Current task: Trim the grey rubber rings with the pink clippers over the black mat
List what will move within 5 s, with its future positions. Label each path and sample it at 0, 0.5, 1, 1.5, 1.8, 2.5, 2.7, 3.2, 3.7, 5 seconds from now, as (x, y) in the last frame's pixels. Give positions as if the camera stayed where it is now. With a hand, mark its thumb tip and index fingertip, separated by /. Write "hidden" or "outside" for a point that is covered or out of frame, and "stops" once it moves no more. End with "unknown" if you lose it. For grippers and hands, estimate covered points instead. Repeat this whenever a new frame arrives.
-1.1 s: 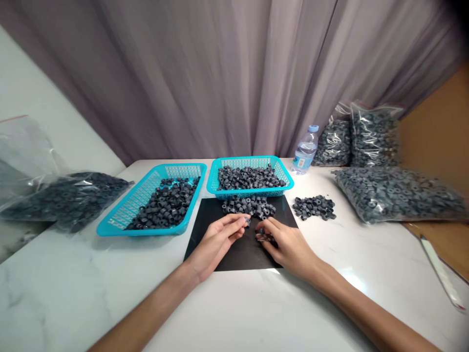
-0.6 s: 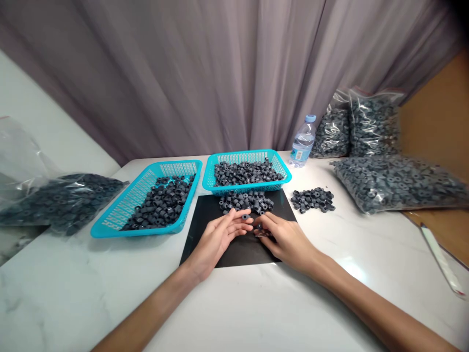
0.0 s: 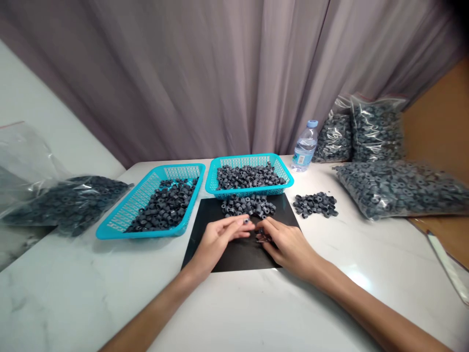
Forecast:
small pink metal clippers: (262, 238) (260, 236) (261, 233) (266, 234) (268, 234) (274, 225) (272, 225) (270, 227) (270, 227) (273, 222)
left hand: (242, 218)/(248, 214) (210, 206)/(210, 197) (260, 241)/(256, 227) (258, 242)/(257, 237) (252, 239)/(256, 235) (253, 231)/(251, 225) (254, 227)/(255, 224) (253, 227)/(257, 222) stops
right hand: (266, 240)/(260, 237) (265, 237)/(257, 235) (259, 226)/(252, 233) (258, 231)/(254, 240) (259, 231)/(251, 234) (265, 222)/(261, 226) (266, 223)/(261, 225) (265, 225)/(259, 227) (266, 228)/(260, 229) (270, 218)/(270, 227)

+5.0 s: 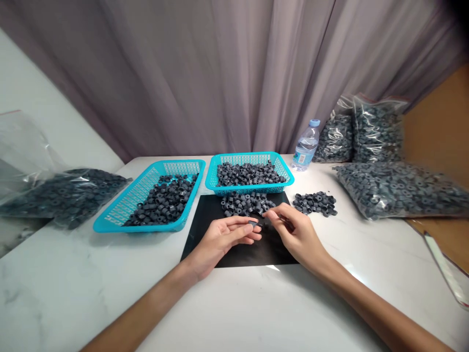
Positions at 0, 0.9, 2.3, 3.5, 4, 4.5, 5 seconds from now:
small pink metal clippers: (273, 219) (259, 223) stops
right hand: (270, 215)/(269, 224) (268, 228)/(256, 217) stops

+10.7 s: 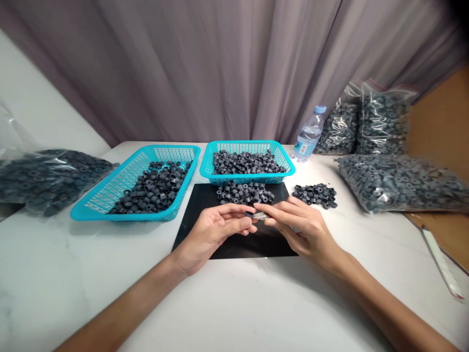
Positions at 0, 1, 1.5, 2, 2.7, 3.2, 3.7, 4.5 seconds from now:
small pink metal clippers: (260, 216) (260, 215) (264, 208) (267, 199) (271, 203) (257, 214) stops
right hand: (270, 220)/(255, 206) (272, 219)/(255, 207) (275, 215)/(260, 200) (273, 205)/(265, 199) (270, 208)/(268, 207) (267, 222)/(258, 208) (268, 219)/(258, 205) (268, 218)/(259, 202)

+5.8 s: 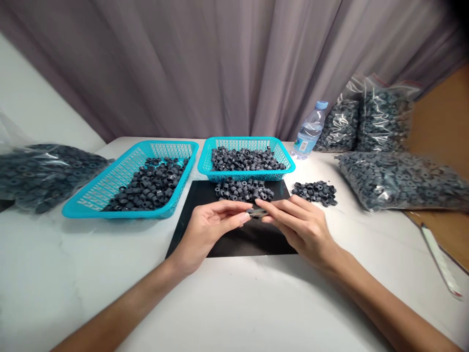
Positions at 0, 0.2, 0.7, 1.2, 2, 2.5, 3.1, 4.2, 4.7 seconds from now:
right hand: (268, 217)/(257, 201) (269, 216)/(257, 201) (269, 217)/(257, 202) (271, 217)/(259, 205) (271, 219)/(260, 204) (271, 220)/(261, 205) (275, 217)/(260, 205) (273, 222)/(260, 208) (279, 217)/(263, 203)

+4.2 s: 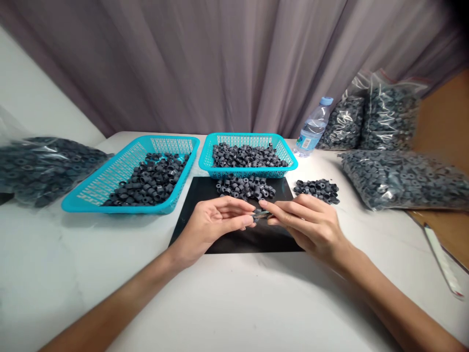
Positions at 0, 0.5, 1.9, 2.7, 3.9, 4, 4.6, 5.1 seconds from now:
small pink metal clippers: (263, 214) (268, 210) (269, 202) (269, 203) hidden hidden (275, 199) (271, 214)
grey rubber ring: (255, 218) (256, 217) (248, 214) (249, 218) (244, 215) (244, 215) (243, 217) (163, 182)
left hand: (253, 220)/(253, 211) (254, 219)/(254, 210) (251, 218)/(249, 216) (254, 223)/(249, 216) (246, 205)/(253, 213) (244, 201)/(252, 213) (248, 215)/(252, 215) (182, 173)/(183, 170)
right hand: (275, 219)/(262, 205) (281, 214)/(265, 200) (273, 201)/(266, 195) (270, 199)/(266, 200) (270, 199)/(267, 200) (270, 199)/(267, 200) (260, 211)/(258, 204) (257, 214)/(253, 212)

